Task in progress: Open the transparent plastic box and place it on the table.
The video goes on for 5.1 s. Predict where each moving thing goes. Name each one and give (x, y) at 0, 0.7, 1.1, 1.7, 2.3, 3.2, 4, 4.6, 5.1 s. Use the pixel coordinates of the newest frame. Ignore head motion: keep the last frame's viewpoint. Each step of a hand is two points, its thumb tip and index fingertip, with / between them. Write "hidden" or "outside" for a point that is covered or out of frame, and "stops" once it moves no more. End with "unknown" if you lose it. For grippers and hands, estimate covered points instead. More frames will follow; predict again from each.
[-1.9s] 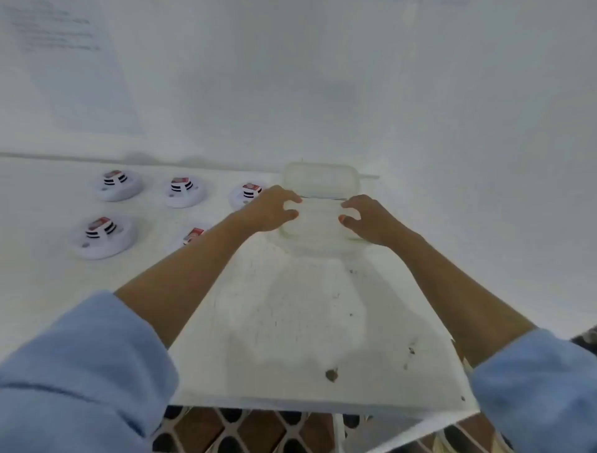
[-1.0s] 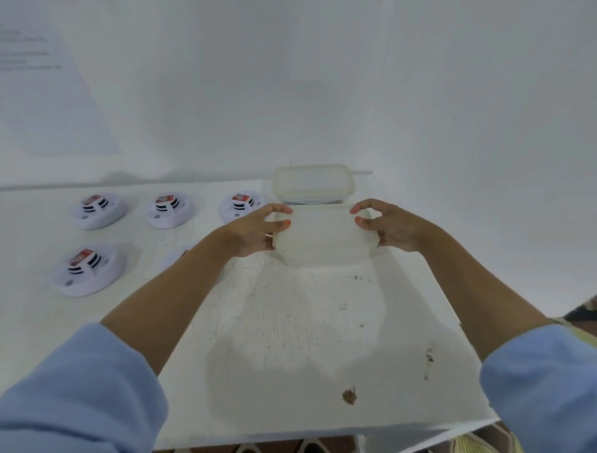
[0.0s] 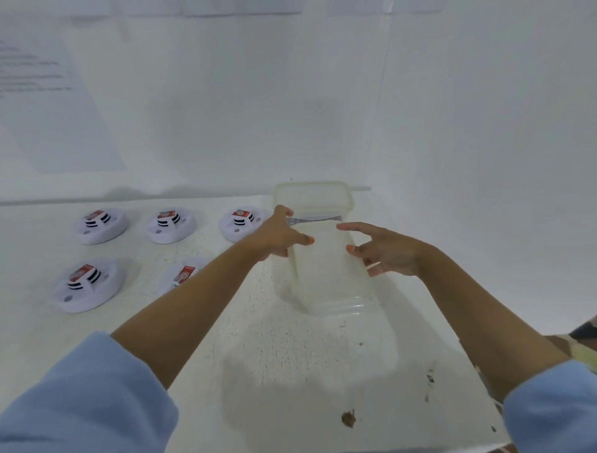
large clear lid with green rim: (328, 262) (326, 258) (316, 258) (314, 245) (313, 233) (330, 301) (321, 329) stops
large clear plastic box: (328, 276) (326, 273) (316, 273) (315, 262) (315, 251) stops
left hand: (312, 238)/(293, 216) (306, 242)/(306, 233) (295, 250)/(289, 221) (288, 244)/(286, 220) (269, 243)/(274, 215) (245, 318)/(258, 334) (277, 195)/(269, 193) (290, 195)/(294, 185) (285, 184)/(266, 174)
right hand: (344, 250)/(335, 230) (342, 247)/(340, 239) (338, 265)/(338, 208) (359, 260)/(356, 219) (364, 235)/(361, 206) (395, 327)/(382, 326) (354, 193)/(351, 185) (339, 202)/(332, 187) (335, 197)/(336, 174)

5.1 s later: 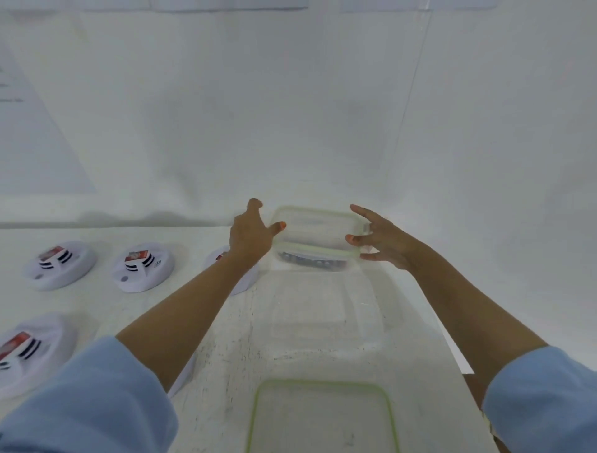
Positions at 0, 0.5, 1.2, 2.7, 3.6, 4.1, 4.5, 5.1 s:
small clear lid with green rim: (317, 231) (320, 233) (323, 235) (327, 232) (318, 226) (320, 223) (318, 201) outside
small clear box of batteries: (314, 252) (321, 249) (322, 251) (326, 248) (316, 247) stops
left hand: (283, 220)/(261, 206) (300, 229)/(277, 215) (309, 233)/(311, 217) (306, 235)/(295, 200) (291, 241)/(278, 209) (283, 229)/(275, 207) (258, 209)/(223, 153) (224, 411)/(228, 431)
right hand: (344, 241)/(346, 208) (348, 221)/(345, 214) (336, 232)/(332, 220) (339, 242)/(329, 212) (343, 222)/(347, 205) (349, 228)/(347, 205) (376, 214)/(367, 184) (417, 414)/(421, 430)

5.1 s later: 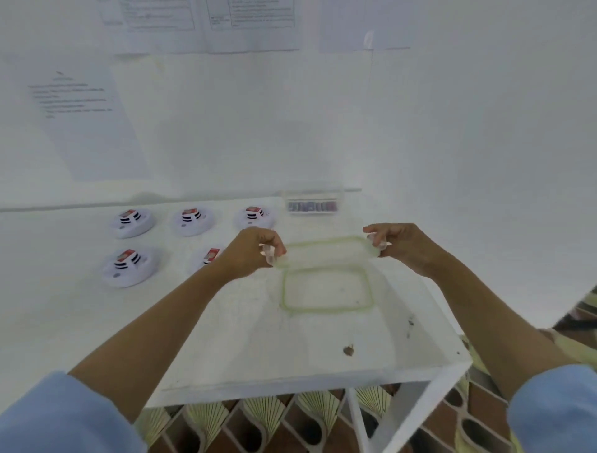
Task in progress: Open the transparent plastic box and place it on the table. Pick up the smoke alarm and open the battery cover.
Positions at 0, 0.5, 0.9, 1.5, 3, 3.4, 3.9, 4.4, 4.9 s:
large clear lid with green rim: (326, 290) (326, 290) (326, 290) (325, 273) (328, 266) stops
small clear lid with green rim: (326, 251) (328, 283) (326, 281) (327, 264) stops
white round smoke alarm: (209, 262) (209, 262) (209, 262) (209, 262) (209, 262) (209, 262) (209, 262) (217, 263) (227, 233)
left hand: (270, 265)/(279, 256) (270, 272)/(291, 269) (286, 293)/(298, 265) (292, 276)/(299, 250) (290, 267)/(298, 250) (254, 237)/(257, 222) (205, 263)/(205, 231) (205, 289)/(210, 243) (223, 259)/(226, 214)
right hand: (376, 256)/(375, 248) (389, 278)/(364, 275) (357, 285)/(351, 266) (356, 269)/(351, 251) (357, 267)/(345, 249) (331, 228)/(329, 210) (225, 260)/(232, 224) (221, 292)/(235, 249) (228, 259)/(236, 215)

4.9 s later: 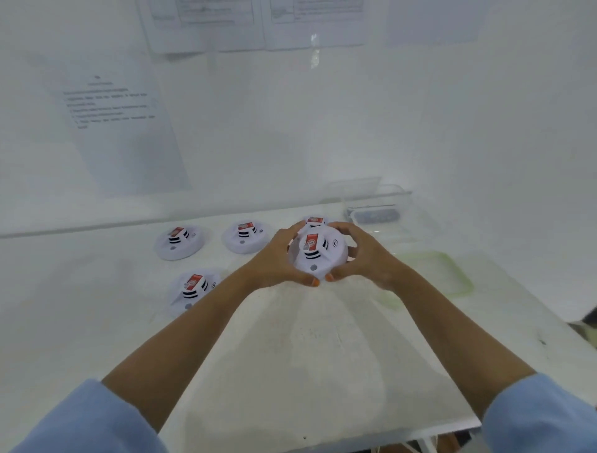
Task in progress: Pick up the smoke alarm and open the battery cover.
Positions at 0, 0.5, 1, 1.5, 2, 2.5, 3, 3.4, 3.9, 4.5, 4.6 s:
white round smoke alarm: (317, 250) (389, 198) (404, 212) (396, 210) (391, 204) (389, 209) (383, 209) (363, 218) (366, 226) (369, 217) (369, 215)
white battery cover plate: hidden (395, 196) (405, 211) (397, 208) (392, 202) (391, 207) (387, 208) (411, 242) (417, 280) stops
left hand: (313, 280)/(314, 228) (410, 233)/(381, 178) (411, 246)/(394, 189) (405, 243)/(388, 190) (402, 237)/(380, 184) (402, 238)/(382, 189) (390, 242)/(372, 189) (371, 254)/(354, 198) (374, 261)/(355, 203) (379, 252)/(362, 197) (379, 250)/(362, 195)
right hand: (325, 280)/(324, 229) (409, 193)/(396, 197) (411, 218)/(408, 205) (404, 218)/(402, 200) (398, 220)/(386, 186) (399, 227)/(383, 192) (396, 226)/(378, 192) (427, 256)/(402, 231) (399, 230)/(393, 219) (376, 229)/(367, 211) (375, 226)/(366, 210)

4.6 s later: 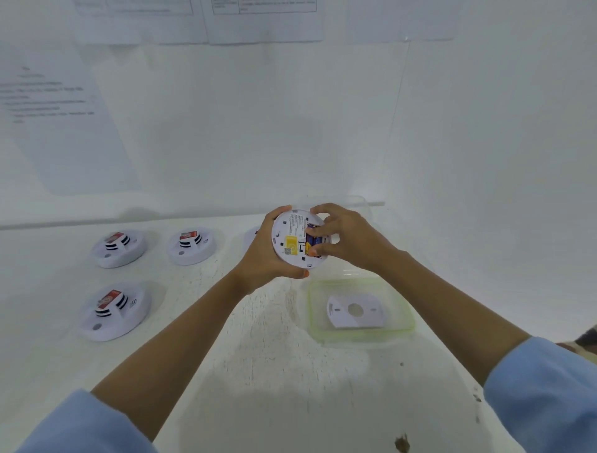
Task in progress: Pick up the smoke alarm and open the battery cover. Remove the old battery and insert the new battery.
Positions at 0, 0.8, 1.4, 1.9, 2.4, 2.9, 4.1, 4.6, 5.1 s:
white round smoke alarm: (300, 238) (299, 227) (293, 223) (277, 221) (284, 220) (286, 218) (277, 209) (279, 199) (281, 198)
blue and yellow battery: (317, 240) (314, 227) (308, 227) (320, 243) (310, 254) stops
blue and yellow battery: (310, 240) (308, 226) (301, 224) (291, 220) (298, 220) (299, 218) (314, 255) stops
left hand: (307, 278)/(297, 214) (306, 262)/(293, 206) (302, 256)/(284, 201) (287, 254)/(267, 200) (294, 253)/(274, 199) (298, 248)/(276, 197) (290, 239)/(265, 190) (291, 226)/(269, 182) (293, 225)/(270, 182)
right hand: (309, 249)/(304, 230) (308, 240)/(308, 232) (300, 241)/(295, 219) (317, 259)/(319, 245) (295, 216)/(298, 212) (291, 220)/(301, 208) (313, 255)/(328, 258) (310, 223)/(308, 214) (305, 223)/(308, 215)

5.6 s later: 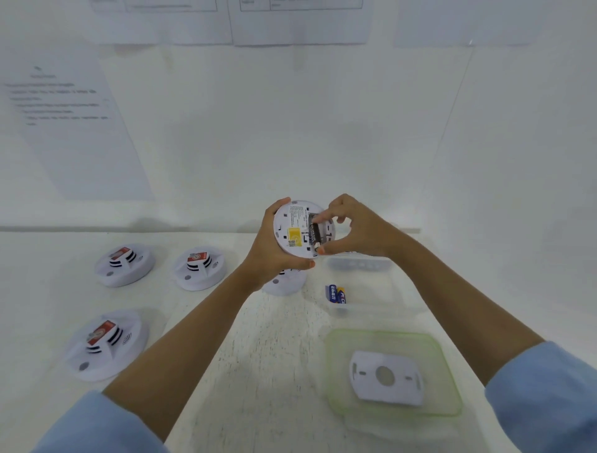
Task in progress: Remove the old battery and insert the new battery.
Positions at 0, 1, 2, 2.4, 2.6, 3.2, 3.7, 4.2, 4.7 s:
white round smoke alarm: (302, 229) (307, 243) (304, 241) (302, 238) (309, 242) (295, 226) (296, 228) (296, 230) (302, 229)
black battery: (316, 233) (319, 244) (316, 241) (313, 237) (320, 243) (304, 226) (304, 228) (305, 229) (312, 227)
black battery: hidden hidden hidden hidden hidden hidden (333, 248) (334, 207) (322, 225)
left hand: (312, 266)/(293, 205) (318, 288)/(301, 214) (316, 284)/(298, 213) (315, 280)/(294, 210) (319, 286)/(303, 217) (304, 266)/(286, 201) (304, 263)/(286, 206) (306, 266)/(287, 206) (314, 270)/(291, 203)
right hand: (318, 249)/(311, 222) (322, 258)/(314, 229) (315, 256)/(313, 227) (311, 253)/(311, 224) (318, 240)/(317, 220) (347, 234)/(342, 225) (335, 249)/(331, 244) (333, 207)/(343, 197) (319, 223)/(322, 208)

